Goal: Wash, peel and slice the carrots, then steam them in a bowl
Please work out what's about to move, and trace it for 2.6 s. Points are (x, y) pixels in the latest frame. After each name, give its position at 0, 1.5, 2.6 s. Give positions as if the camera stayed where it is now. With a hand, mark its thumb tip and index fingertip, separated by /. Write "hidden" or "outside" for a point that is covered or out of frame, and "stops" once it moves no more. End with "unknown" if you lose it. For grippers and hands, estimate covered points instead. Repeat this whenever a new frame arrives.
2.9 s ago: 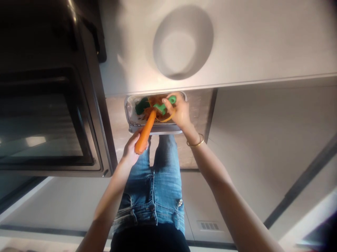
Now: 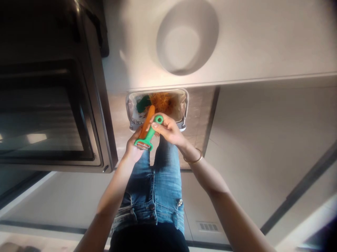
peeled orange carrot: (147, 126) (148, 134) (272, 164)
green vegetable peeler: (151, 133) (169, 105) (242, 166)
left hand: (143, 127)/(146, 125) (142, 138)/(146, 128) (290, 208)/(273, 148)
right hand: (152, 125)/(151, 123) (177, 96)/(174, 97) outside/(308, 193)

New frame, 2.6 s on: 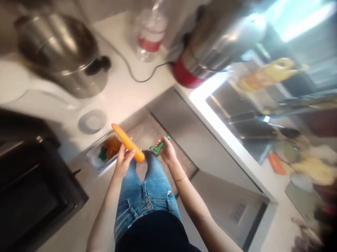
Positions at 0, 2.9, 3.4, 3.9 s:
peeled orange carrot: (128, 142) (275, 99) (265, 110) (253, 114)
green vegetable peeler: (160, 146) (219, 132) stops
left hand: (136, 149)/(132, 137) (269, 98)/(259, 95) (263, 110)/(257, 109) (250, 118)/(242, 107)
right hand: (164, 136)/(164, 140) (268, 100)/(265, 102) (278, 120)/(278, 119) (275, 131)/(273, 129)

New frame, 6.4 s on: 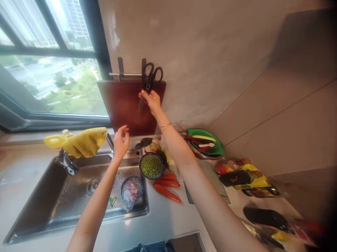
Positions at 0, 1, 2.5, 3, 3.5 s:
black kitchen scissors: (148, 84) hidden hidden (165, 143) (165, 143)
brown wooden cutting board: (132, 107) (132, 107) (198, 142) (106, 228) (81, 210)
left hand: (128, 133)/(127, 126) (136, 150)/(136, 146) (136, 167)/(135, 166) (98, 185)/(93, 177) (106, 169)/(107, 162)

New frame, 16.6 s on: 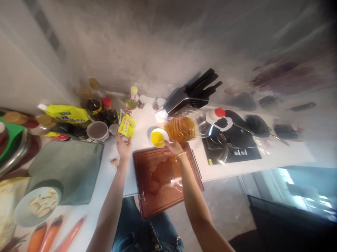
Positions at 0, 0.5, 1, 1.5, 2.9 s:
brown wooden cutting board: (166, 176) (166, 176) (166, 176) (169, 176) (185, 226)
white bowl with yellow liquid: hidden (154, 127) (151, 115) stops
left hand: (129, 137)/(119, 131) (135, 147)/(122, 139) (134, 165)/(127, 156) (155, 211)/(154, 190) outside

